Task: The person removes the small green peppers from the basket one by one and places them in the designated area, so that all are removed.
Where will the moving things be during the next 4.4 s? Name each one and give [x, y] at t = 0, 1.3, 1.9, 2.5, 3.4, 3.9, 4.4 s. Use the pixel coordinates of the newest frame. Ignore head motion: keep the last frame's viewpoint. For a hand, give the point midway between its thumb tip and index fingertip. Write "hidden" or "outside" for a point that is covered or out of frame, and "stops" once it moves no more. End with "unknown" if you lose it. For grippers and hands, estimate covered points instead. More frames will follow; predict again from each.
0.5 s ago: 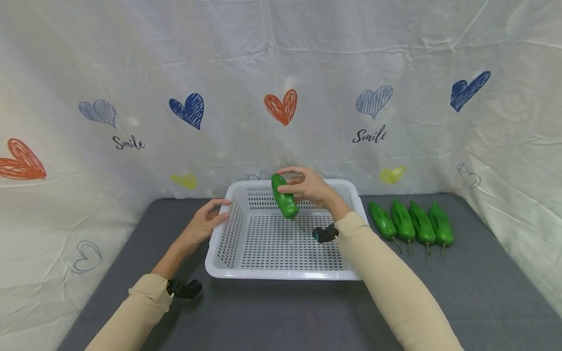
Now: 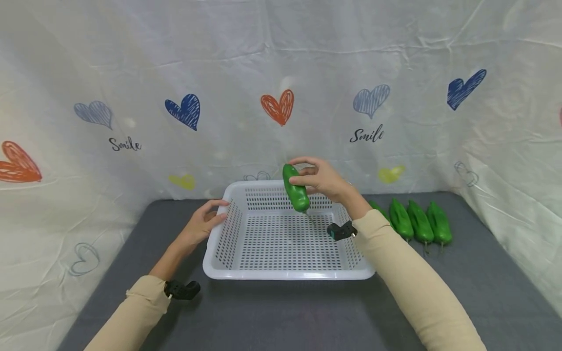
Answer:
small green pepper: [296, 188] [361, 183] [399, 192] [438, 210] [462, 221] [459, 224] [457, 224]
right hand: [288, 172] [356, 167] [395, 175] [436, 193] [456, 204] [453, 210] [450, 211]

